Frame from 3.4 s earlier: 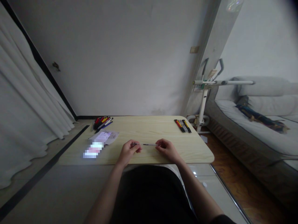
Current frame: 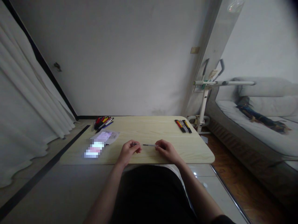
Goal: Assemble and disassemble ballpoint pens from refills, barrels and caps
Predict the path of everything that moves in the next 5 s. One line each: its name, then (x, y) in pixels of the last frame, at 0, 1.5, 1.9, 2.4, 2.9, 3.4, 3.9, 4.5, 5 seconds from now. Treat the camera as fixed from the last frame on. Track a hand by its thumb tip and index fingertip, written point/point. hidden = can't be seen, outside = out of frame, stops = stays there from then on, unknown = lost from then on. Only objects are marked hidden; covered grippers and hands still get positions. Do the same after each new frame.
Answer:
clear ballpoint pen with dark grip: (149, 146) (149, 146) (149, 146) (149, 146) (149, 146) (148, 145) (145, 141) (185, 123) (186, 123)
left hand: (140, 145)/(139, 145) (141, 145)/(140, 145) (141, 146)/(140, 145) (141, 145)/(140, 145) (141, 145)/(140, 145) (140, 143)/(139, 145) (135, 139)/(137, 143) stops
right hand: (157, 148)/(156, 147) (157, 148)/(156, 148) (157, 147)/(156, 150) (157, 147)/(157, 152) (157, 147)/(157, 153) (154, 148)/(152, 145) (153, 144)/(150, 143) (187, 123)/(186, 124) (186, 126)/(186, 126)

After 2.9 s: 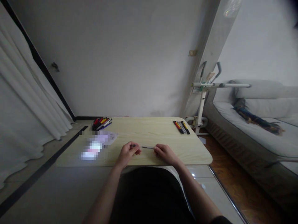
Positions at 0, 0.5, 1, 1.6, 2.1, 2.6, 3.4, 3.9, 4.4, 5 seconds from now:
clear ballpoint pen with dark grip: (147, 147) (147, 147) (144, 143) (183, 125) (184, 125) (182, 126) hidden hidden (185, 127) (185, 127)
left hand: (140, 146)/(138, 147) (139, 144)/(138, 147) (133, 141)/(135, 144) (132, 141)/(135, 145) (133, 141)/(134, 145) (132, 142)/(135, 146) (110, 115)/(110, 116) unknown
right hand: (155, 148)/(156, 154) (153, 150)/(151, 147) (151, 145)/(149, 144) (185, 125)/(184, 126) (185, 127)/(184, 128) (182, 129)/(184, 129) (182, 127)/(184, 128) (178, 130)/(179, 127) (176, 131)/(176, 127) (177, 132)/(176, 127)

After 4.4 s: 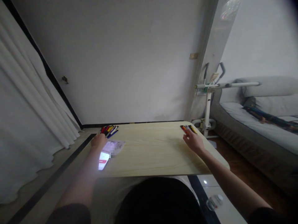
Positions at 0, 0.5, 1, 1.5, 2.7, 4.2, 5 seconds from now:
gray ballpoint pen with dark tip: hidden hidden (105, 134) hidden (149, 145) (153, 150) (152, 154)
right hand: (186, 136)/(185, 132) (186, 137)/(184, 132) (185, 138)/(183, 135) (181, 137)/(179, 134) (161, 151)/(159, 155) (167, 146)/(168, 159) (164, 153)/(163, 162)

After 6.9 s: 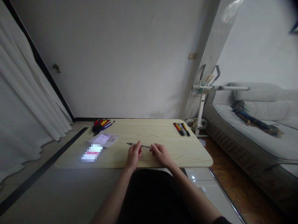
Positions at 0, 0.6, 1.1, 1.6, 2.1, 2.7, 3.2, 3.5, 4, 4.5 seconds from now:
left hand: (140, 143)/(141, 152) (142, 144)/(143, 152) (141, 144)/(143, 152) (143, 145)/(143, 152) (144, 145)/(144, 153) (144, 146)/(145, 153) (145, 146)/(144, 153) (143, 145)/(144, 152) stops

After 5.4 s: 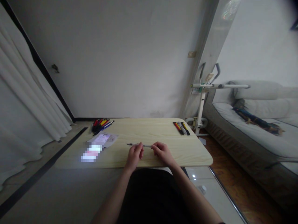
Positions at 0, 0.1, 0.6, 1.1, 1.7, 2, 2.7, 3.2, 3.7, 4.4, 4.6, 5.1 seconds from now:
gray ballpoint pen with dark tip: (140, 145) (140, 145) (140, 145) (140, 146) (140, 146) (140, 146) (140, 146) (140, 146) (140, 146) (139, 145) (136, 143) (134, 142)
left hand: (142, 144)/(143, 151) (142, 144)/(144, 151) (142, 144)/(144, 151) (142, 144)/(144, 151) (142, 144)/(144, 151) (142, 144)/(143, 151) (142, 144)/(144, 151) (142, 144)/(143, 151) (142, 144)/(143, 151) (141, 144)/(142, 150) (135, 141)/(138, 148) (134, 140)/(135, 148)

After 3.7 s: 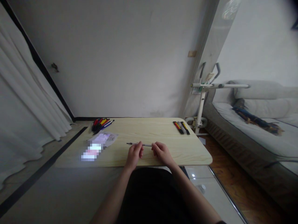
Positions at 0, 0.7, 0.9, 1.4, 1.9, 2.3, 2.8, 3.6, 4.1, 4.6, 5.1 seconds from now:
gray ballpoint pen with dark tip: (140, 145) (139, 144) (136, 142) (134, 141) (140, 143) stops
left hand: (142, 143)/(143, 150) (141, 143)/(142, 149) (135, 140)/(138, 147) (134, 139)/(135, 147) (139, 141)/(141, 148) (142, 144)/(144, 151) stops

